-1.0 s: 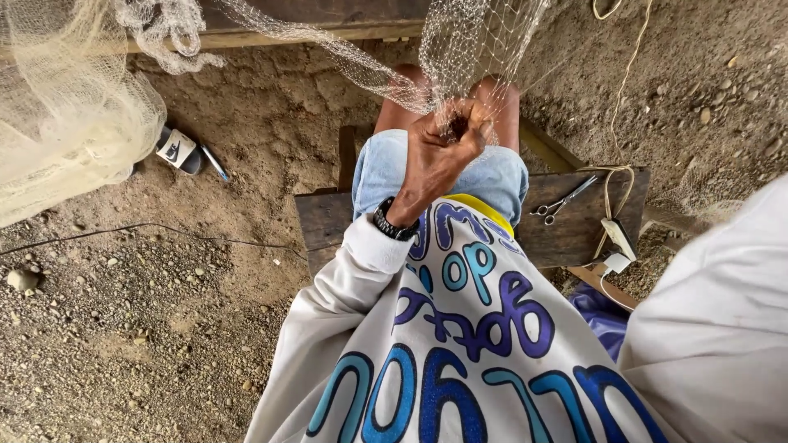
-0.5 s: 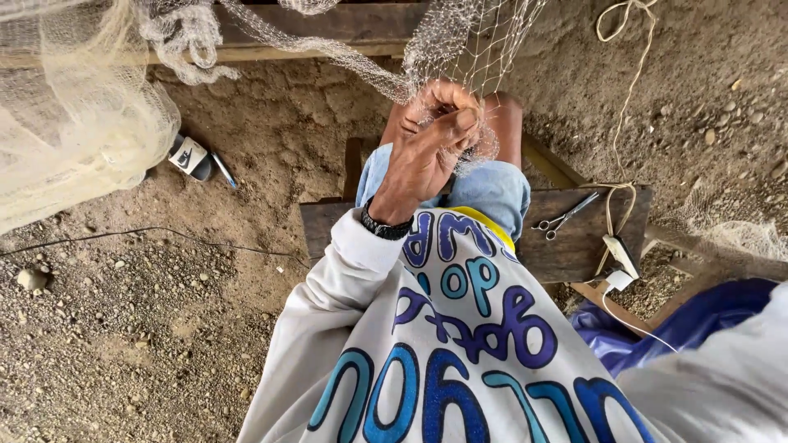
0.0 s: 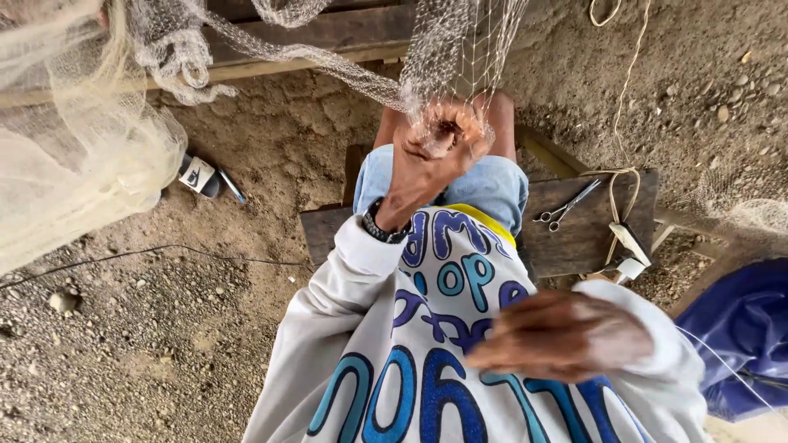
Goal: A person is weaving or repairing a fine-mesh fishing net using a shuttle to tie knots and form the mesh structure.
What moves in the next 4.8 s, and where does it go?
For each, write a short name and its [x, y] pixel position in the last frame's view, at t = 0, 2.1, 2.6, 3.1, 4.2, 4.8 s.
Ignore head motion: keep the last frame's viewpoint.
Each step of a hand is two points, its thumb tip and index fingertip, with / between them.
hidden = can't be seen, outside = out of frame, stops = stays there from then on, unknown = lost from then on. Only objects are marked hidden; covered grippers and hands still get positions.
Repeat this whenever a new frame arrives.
white fine-mesh fishing net: [441, 62] [449, 59] [374, 40] [308, 24] [388, 20] [329, 44]
long wooden netting shuttle: hidden hidden [718, 172] [632, 179] [643, 195] hidden
left hand: [467, 137]/[481, 141] [487, 135]/[488, 118] [396, 108]/[407, 93] [340, 89]/[355, 74] [386, 87]/[410, 63] [321, 112]/[343, 104]

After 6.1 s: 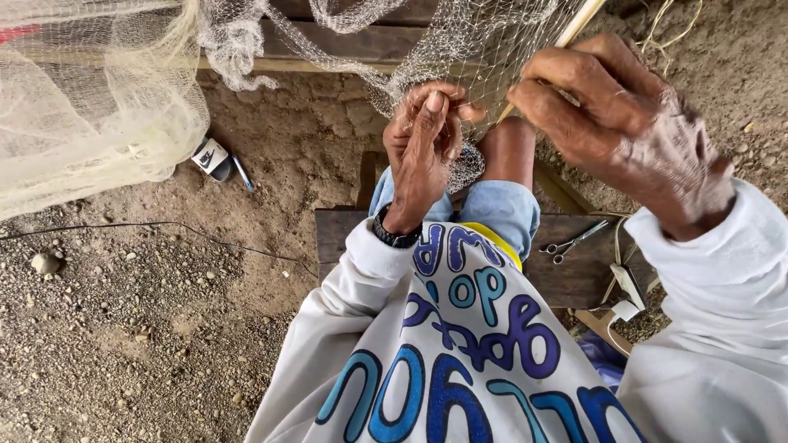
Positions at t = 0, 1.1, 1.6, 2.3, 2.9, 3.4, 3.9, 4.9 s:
white fine-mesh fishing net: [449, 52] [439, 63] [469, 76] [469, 87] [470, 96] [475, 95] [475, 91] [498, 85]
long wooden netting shuttle: [560, 47] [479, 188] [695, 296] [586, 282] [530, 276] hidden hidden [567, 121]
left hand: [435, 98]/[456, 96] [425, 116]/[445, 107] [475, 148]/[476, 127] [481, 157]/[492, 130] [447, 168]/[488, 150] [485, 166]/[495, 143] [518, 158]/[504, 133] [502, 151]/[510, 152]
right hand: [520, 73]/[522, 87] [479, 253]/[477, 255] [733, 314]/[702, 294] [573, 272]/[564, 249] [508, 273]/[500, 254] [478, 246]/[471, 224] [489, 250]/[477, 230] [555, 119]/[557, 119]

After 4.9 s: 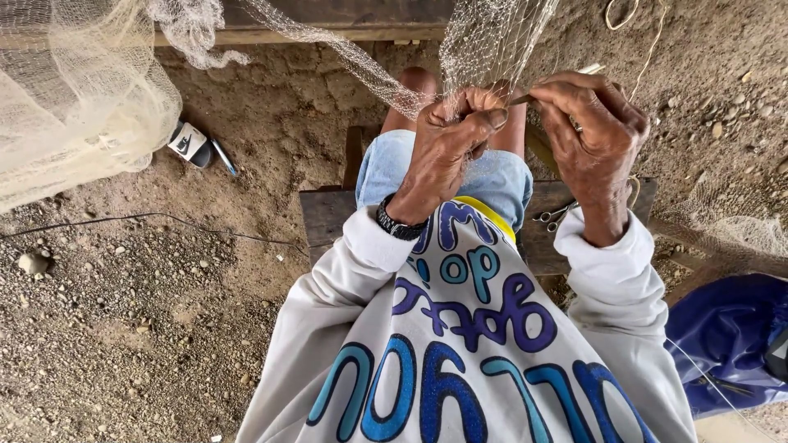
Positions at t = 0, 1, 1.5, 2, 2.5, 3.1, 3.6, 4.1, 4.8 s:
white fine-mesh fishing net: [478, 49] [478, 62] [472, 66] [480, 66] [484, 65] [491, 60] [501, 54] stops
long wooden netting shuttle: [554, 86] hidden hidden hidden [485, 232] [504, 240] [563, 103] [569, 93] [533, 97]
left hand: [484, 124]/[494, 125] [504, 135]/[503, 108] [503, 140]/[500, 110] [508, 148]/[505, 112] [512, 149]/[506, 111] [521, 125]/[509, 113] [519, 121]/[514, 126] [517, 123]/[512, 127] [512, 125]/[515, 122]
right hand: [542, 85]/[543, 85] [549, 259]/[539, 254] [561, 258]/[552, 256] [482, 250]/[477, 245] [478, 232]/[473, 227] [496, 246]/[488, 235] [568, 89]/[575, 91] [564, 87]/[564, 87] [545, 97]/[530, 103]

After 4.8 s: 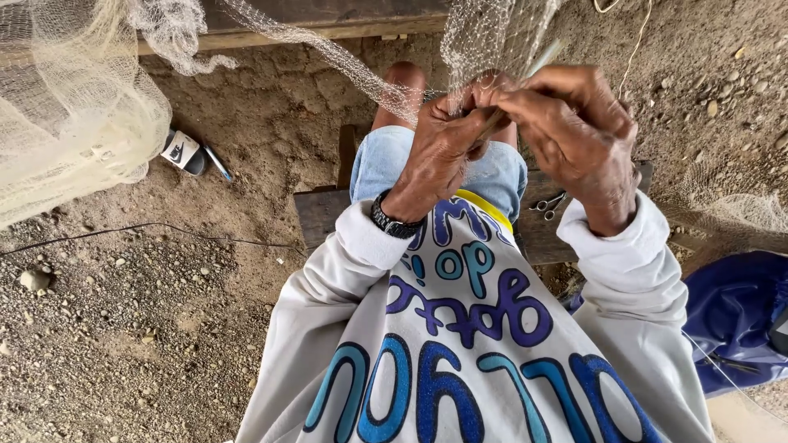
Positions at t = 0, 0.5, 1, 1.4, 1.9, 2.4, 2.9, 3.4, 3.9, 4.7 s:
white fine-mesh fishing net: [480, 44] [487, 46] [486, 51] [481, 50] [476, 47] [468, 46] [488, 56] [475, 51] [464, 56] [440, 39]
long wooden netting shuttle: [517, 86] [617, 97] [742, 103] [658, 82] [613, 100] [513, 261] [484, 281] hidden hidden [728, 37]
left hand: [497, 116]/[501, 113] [494, 117]/[494, 108] [499, 128]/[498, 121] [497, 128]/[493, 120] [499, 117]/[486, 117] [472, 101]/[468, 112] [481, 112]/[494, 92] [443, 95]/[494, 76] [424, 93]/[468, 79] [480, 110]/[478, 112]
right hand: [530, 85]/[513, 92] [602, 145]/[577, 141] [641, 218]/[642, 208] [571, 101]/[581, 104] [563, 159]/[564, 160] [495, 298]/[495, 288] [488, 274]/[477, 270] [509, 252]/[500, 244] [534, 247]/[529, 220] [699, 52]/[702, 24]

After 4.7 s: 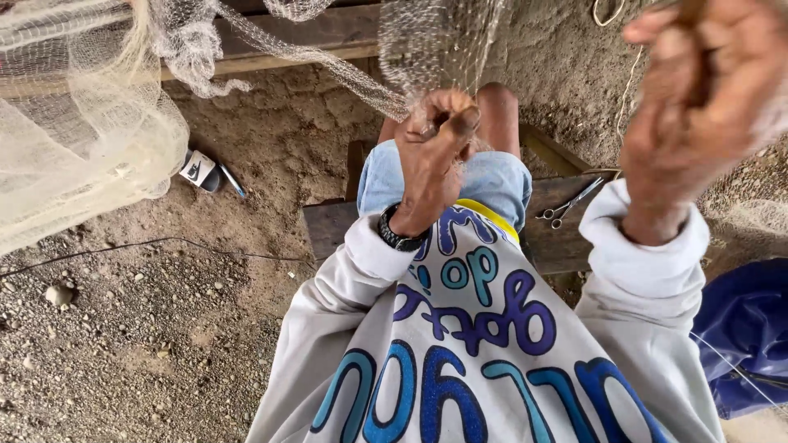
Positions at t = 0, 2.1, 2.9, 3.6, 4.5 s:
white fine-mesh fishing net: [428, 52] [437, 49] [420, 49] [445, 52] [410, 61]
long wooden netting shuttle: [692, 37] hidden [719, 209] [504, 141] [524, 150]
left hand: [468, 115]/[468, 118] [470, 112]/[467, 93] [445, 107]/[463, 94] [478, 117]/[492, 107] [449, 119]/[452, 106]
right hand: [666, 52]/[668, 27] [568, 248]/[532, 237] [769, 206]/[748, 189] [504, 125]/[504, 138] [495, 174]/[505, 144]

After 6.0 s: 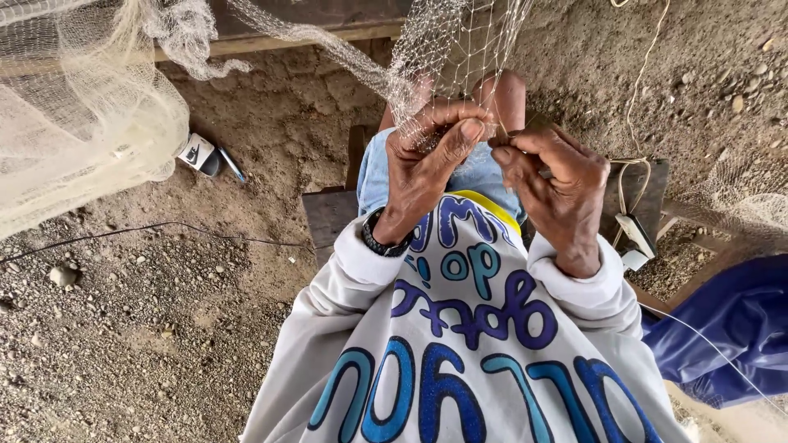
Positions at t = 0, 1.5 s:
white fine-mesh fishing net: [437, 55] [423, 48]
left hand: [480, 129]/[489, 116] [392, 111]/[456, 108]
right hand: [503, 151]/[505, 152] [768, 126]/[576, 156]

